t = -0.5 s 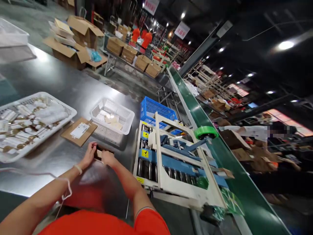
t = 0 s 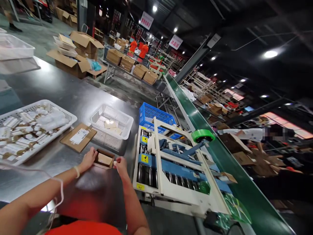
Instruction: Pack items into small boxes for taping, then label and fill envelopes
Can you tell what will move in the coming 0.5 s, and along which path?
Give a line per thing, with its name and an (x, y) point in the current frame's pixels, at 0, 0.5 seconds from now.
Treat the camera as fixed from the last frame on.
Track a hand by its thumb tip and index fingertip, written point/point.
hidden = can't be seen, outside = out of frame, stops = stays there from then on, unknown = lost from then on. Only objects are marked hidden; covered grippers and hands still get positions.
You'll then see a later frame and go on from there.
left hand: (96, 152)/(96, 155) (99, 158)/(99, 157)
right hand: (113, 161)/(112, 160) (107, 161)/(105, 162)

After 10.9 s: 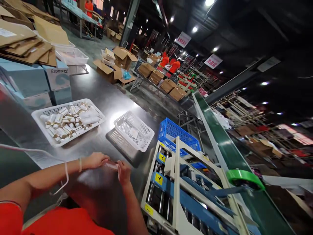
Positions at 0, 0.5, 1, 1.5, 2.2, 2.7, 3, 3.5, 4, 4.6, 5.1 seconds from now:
small brown cardboard box with label: (112, 165) (112, 174) (112, 168) (114, 160) (118, 156) (118, 157) (118, 158) (122, 157) (118, 162) (119, 159) (122, 160)
flat pale pink packet: (134, 133) (134, 133) (134, 133) (134, 133) (135, 131) (121, 121) (119, 121) (127, 125) (119, 156) (115, 159) (119, 159)
right hand: (120, 164)/(116, 161) (103, 184)/(98, 181) (113, 170)/(111, 170) (111, 167)/(118, 157) (136, 130)/(142, 131) (127, 121)/(125, 123) (124, 121)/(120, 120) (132, 127)/(133, 124) (123, 156)/(123, 154) (120, 160)/(119, 159) unknown

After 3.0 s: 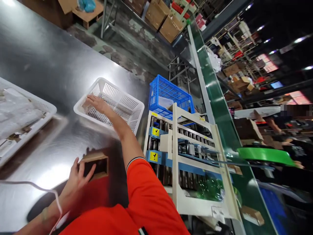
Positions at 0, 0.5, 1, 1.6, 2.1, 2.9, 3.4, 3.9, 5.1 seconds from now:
small brown cardboard box with label: (95, 166) (98, 167) (95, 167) (95, 165) (99, 162) (112, 153) (154, 143) hidden hidden
flat pale pink packet: (86, 104) (97, 109) (97, 161) (93, 164) (100, 159) hidden hidden hidden hidden
white perforated plastic basket: (110, 107) (110, 107) (110, 107) (110, 107) (110, 107) (110, 107) (110, 107) (110, 106) (80, 87)
left hand: (83, 181)/(94, 166) (88, 169)/(89, 158) (84, 160)/(87, 153) (85, 162)/(85, 153) (97, 169)/(96, 165) (109, 162)/(110, 146) (150, 150)/(153, 137) (116, 128)/(123, 122) outside
right hand: (93, 102)/(87, 101) (106, 112)/(106, 106) (102, 163)/(101, 157) (100, 167)/(99, 163) unknown

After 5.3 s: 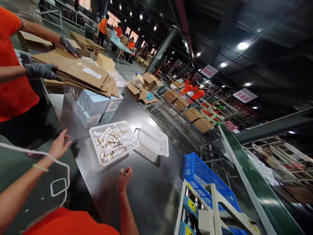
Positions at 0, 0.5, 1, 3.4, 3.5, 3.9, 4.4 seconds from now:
white perforated plastic basket: (154, 139) (154, 139) (154, 139) (168, 146) (171, 148) (183, 151) (198, 161)
white basket of small bottles: (113, 142) (113, 142) (113, 142) (129, 170) (132, 170) (140, 163) hidden
left hand: (72, 141)/(69, 129) (76, 138)/(73, 129) (84, 143)/(83, 134) (125, 149)/(124, 143) (128, 148)/(128, 142) (131, 145)/(131, 141) unknown
right hand: (124, 169)/(126, 168) (124, 167)/(128, 166) (127, 171)/(130, 171) (170, 156)/(168, 156) (172, 159)/(171, 159) (185, 166)/(184, 167) (200, 181)/(198, 183)

